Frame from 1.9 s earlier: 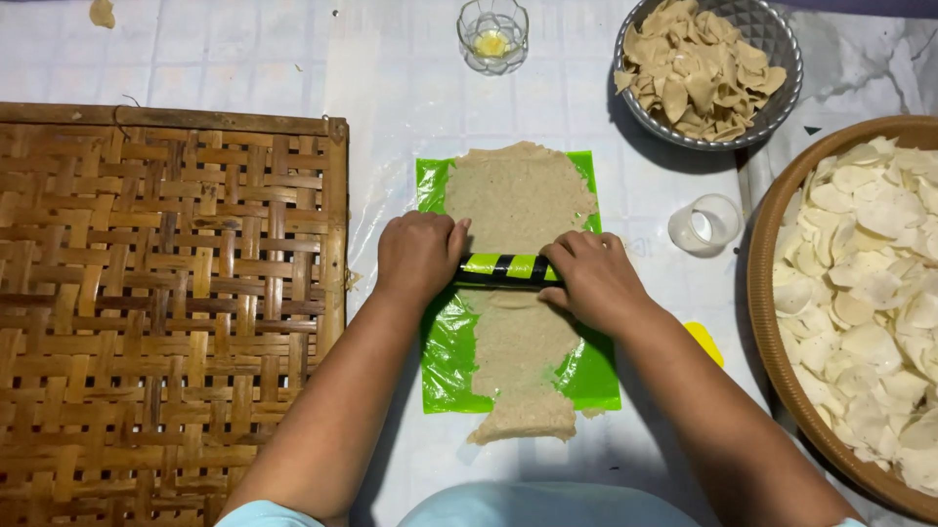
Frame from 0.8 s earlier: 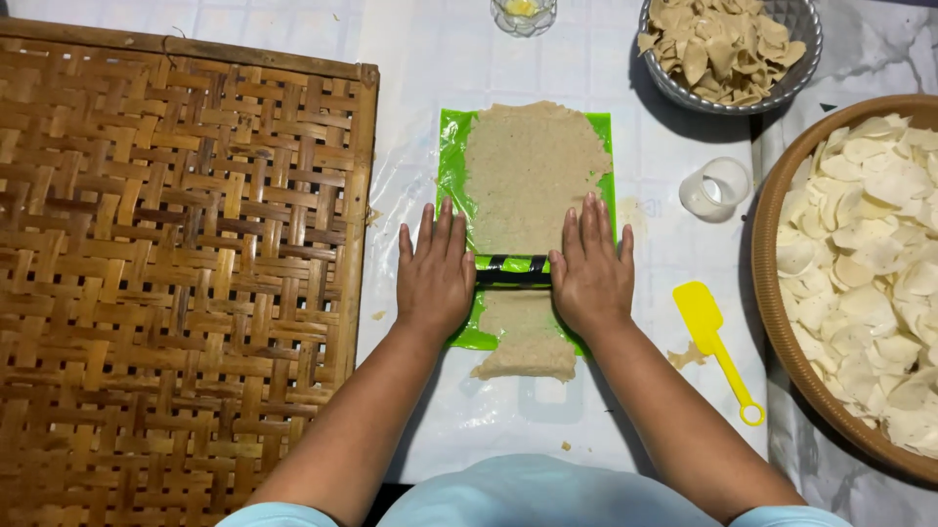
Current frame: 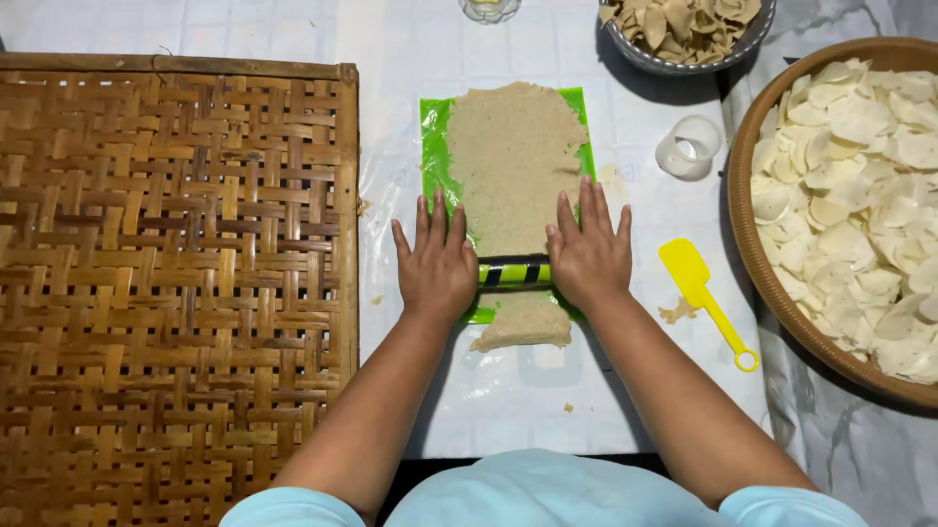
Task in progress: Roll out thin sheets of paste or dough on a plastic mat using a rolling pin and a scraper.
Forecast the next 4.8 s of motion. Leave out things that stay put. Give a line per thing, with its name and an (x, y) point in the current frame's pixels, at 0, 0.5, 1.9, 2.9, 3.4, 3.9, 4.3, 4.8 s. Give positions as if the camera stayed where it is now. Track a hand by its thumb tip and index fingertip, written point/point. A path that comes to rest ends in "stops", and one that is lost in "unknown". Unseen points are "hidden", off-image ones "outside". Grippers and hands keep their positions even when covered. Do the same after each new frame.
green and black striped rolling pin: (514, 272) (520, 254) (516, 343) (518, 374) (509, 375) (489, 391) (471, 365) (470, 364)
yellow plastic spatula: (705, 299) (705, 299) (704, 293) (592, 303) (589, 337) (567, 285) (494, 197) (438, 254)
larger beige dough scrap: (525, 328) (525, 328) (525, 328) (525, 328) (534, 340) (506, 315) (438, 296) (430, 312)
left hand: (468, 243)/(460, 209) (479, 215)/(467, 183) (475, 360)/(482, 327) (467, 374)/(481, 353) (458, 374)/(474, 356) (431, 399)/(447, 373) (423, 384)/(428, 352) (421, 382)/(428, 349)
right hand: (550, 224)/(562, 198) (556, 201)/(571, 171) (665, 310)/(676, 277) (602, 310)/(594, 320) (584, 362)/(595, 361) (562, 308)/(586, 309) (509, 220)/(513, 215) (441, 289)/(451, 273)

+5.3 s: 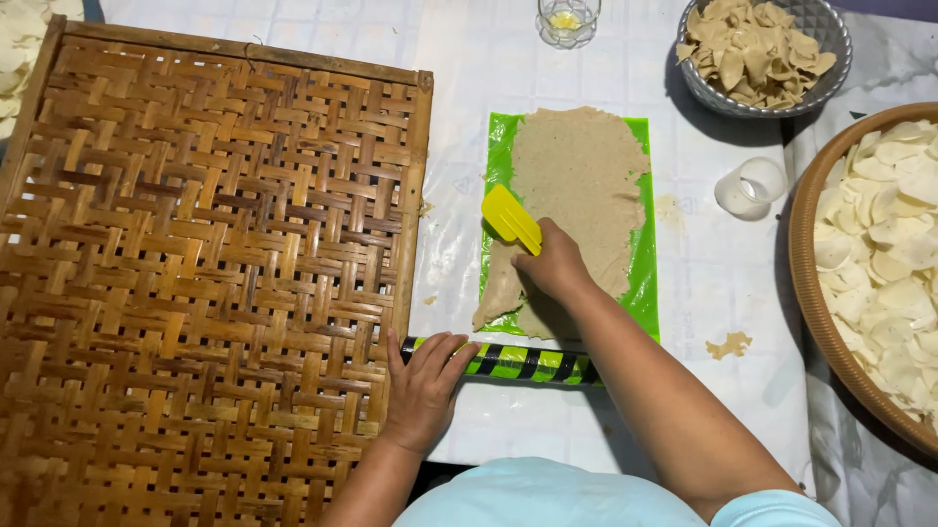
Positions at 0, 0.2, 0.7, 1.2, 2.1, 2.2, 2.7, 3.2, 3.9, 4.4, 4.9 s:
green and black striped rolling pin: (511, 362) (509, 361) (514, 320) (515, 279) (512, 237) (514, 235) (505, 243) (513, 237) (517, 233) (519, 299) (515, 255)
yellow plastic spatula: (520, 227) (579, 217) (716, 284) stops
left hand: (462, 375)/(476, 343) (460, 375)/(472, 344) (468, 334)/(481, 303) (491, 262)/(487, 238) (474, 185)/(462, 160) (476, 180)/(462, 156) (470, 198)/(460, 175) (467, 187)/(462, 163) (475, 184)/(465, 163) (475, 285)/(471, 257) (472, 193)/(458, 166)
right hand: (520, 262)/(531, 238) (583, 233)/(594, 225) (584, 330)/(587, 289) (545, 273)/(560, 244) (536, 182)/(550, 150) (535, 177)/(550, 145) (536, 221)/(536, 208) (493, 258)/(502, 268) (569, 250)/(568, 207) (554, 324)/(560, 274) (547, 204)/(566, 173)

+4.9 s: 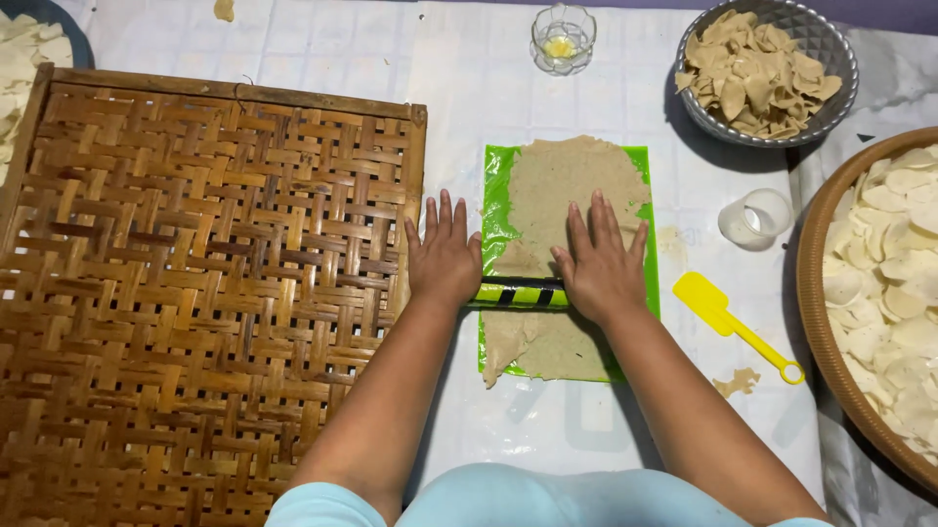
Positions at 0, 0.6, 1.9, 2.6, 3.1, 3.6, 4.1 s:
green and black striped rolling pin: (522, 294) (516, 298) (513, 314) (518, 369) (515, 322) (518, 362) (514, 288)
left hand: (477, 233)/(462, 204) (471, 245)/(460, 215) (470, 279)/(463, 251) (471, 390)/(459, 343) (474, 293)/(461, 259) (461, 409)/(472, 370) (489, 255)/(467, 224)
right hand: (554, 243)/(572, 209) (548, 265)/(563, 228) (542, 281)/(551, 247) (549, 389)/(574, 335) (547, 292)/(562, 250) (563, 397)/(566, 354) (538, 253)/(558, 224)

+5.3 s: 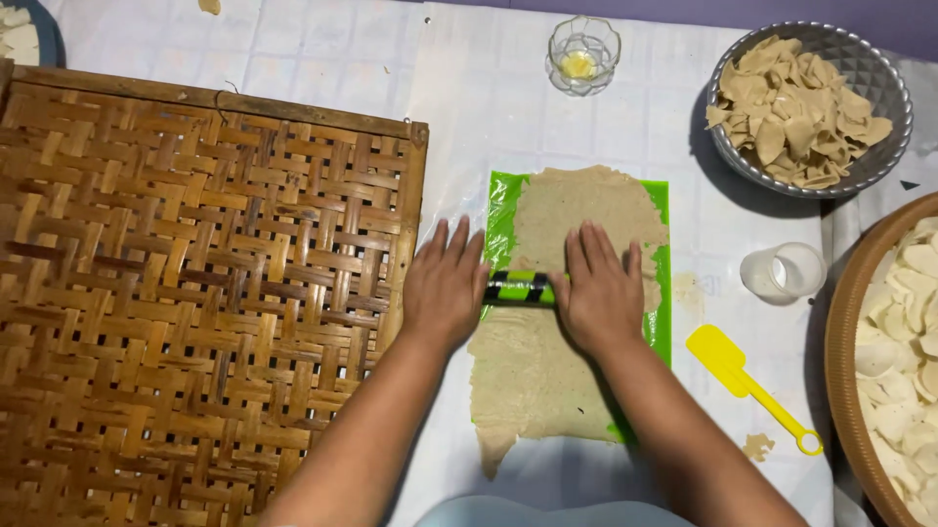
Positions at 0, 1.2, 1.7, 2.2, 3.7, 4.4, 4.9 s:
green and black striped rolling pin: (520, 288) (521, 267) (519, 243) (525, 272) (531, 216) (532, 173) (556, 209)
left hand: (488, 267)/(479, 234) (494, 223)/(475, 189) (490, 216)/(480, 189) (489, 281)/(480, 234) (497, 170)/(482, 136) (501, 126)/(489, 130) (526, 231)/(513, 186)
right hand: (550, 273)/(572, 233) (543, 228)/(560, 195) (542, 220)/(561, 190) (548, 298)/(570, 248) (560, 188)/(580, 147) (571, 168)/(588, 150) (601, 238)/(600, 197)

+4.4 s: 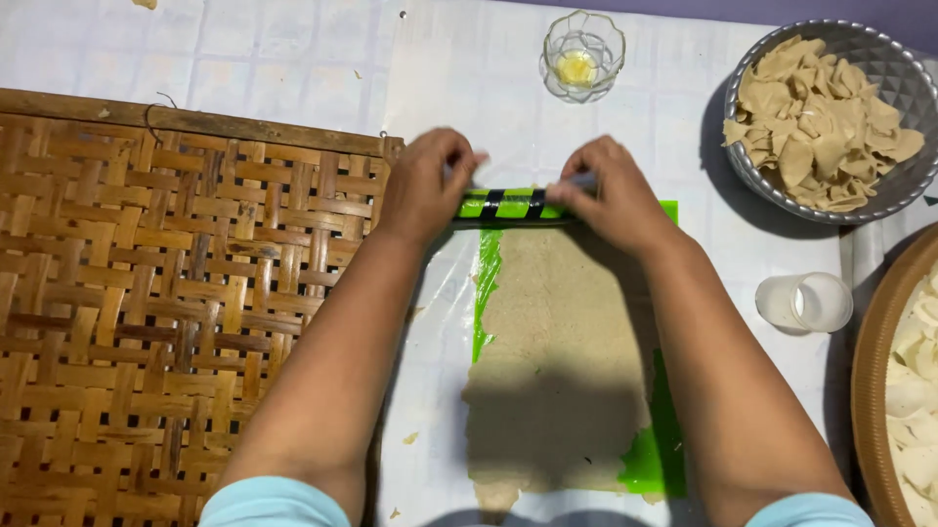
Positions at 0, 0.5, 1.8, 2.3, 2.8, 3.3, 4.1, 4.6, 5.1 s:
green and black striped rolling pin: (513, 205) (538, 241) (553, 228) (519, 376) (512, 317) (523, 350) (523, 403) (516, 445) (513, 511)
yellow plastic spatula: (736, 416) (736, 416) (736, 416) (736, 416) (736, 416) (736, 416) (736, 416) (736, 416) (702, 386)
left hand: (479, 160)/(468, 164) (508, 265)/(494, 219) (495, 204)/(495, 174) (466, 361)/(458, 320) (470, 251)/(453, 215) (464, 306)/(441, 255) (464, 338)/(439, 288) (474, 447)/(464, 398) (452, 521)/(462, 482)
right hand: (553, 199)/(569, 181) (584, 269)/(582, 227) (600, 270)/(604, 222) (540, 405)/(569, 347) (545, 272)/(569, 234) (574, 279)/(602, 245) (578, 342)/(596, 304) (557, 446)/(567, 397) (708, 403)/(711, 381)

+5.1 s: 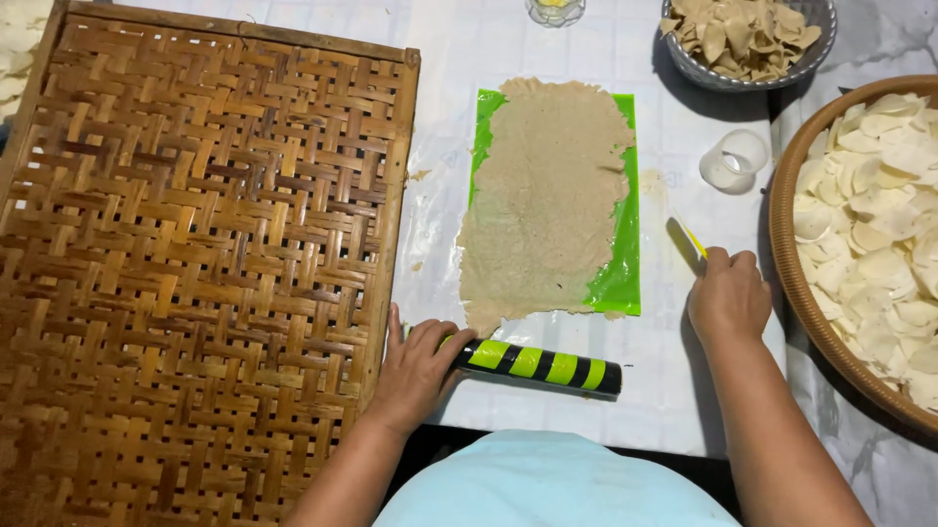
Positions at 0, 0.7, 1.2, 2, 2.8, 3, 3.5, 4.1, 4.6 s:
green and black striped rolling pin: (516, 360) (526, 372) (527, 367) (524, 345) (507, 249) (521, 178) (513, 149) (513, 141) (502, 159)
yellow plastic spatula: (699, 250) (535, 308) (534, 330) (543, 173) (648, 220) (686, 223) stops
small beige dough scrap: (482, 319) (482, 319) (482, 316) (506, 139) (481, 144) (481, 144) hidden hidden hidden
left hand: (459, 370)/(469, 331) (477, 387)/(486, 344) (481, 380)/(488, 341) (477, 373)/(473, 330) (460, 273)/(453, 235) (480, 207)/(483, 163) (482, 126)/(479, 113) (470, 122)/(471, 102) (455, 125)/(450, 101)
right hand: (709, 281)/(712, 262) (567, 305)/(554, 311) (538, 331)/(551, 343) (553, 180)/(559, 189) (667, 247)/(655, 205) (563, 194)/(568, 151) (519, 139)/(533, 112) (520, 136)/(541, 102) (536, 122)/(552, 93)

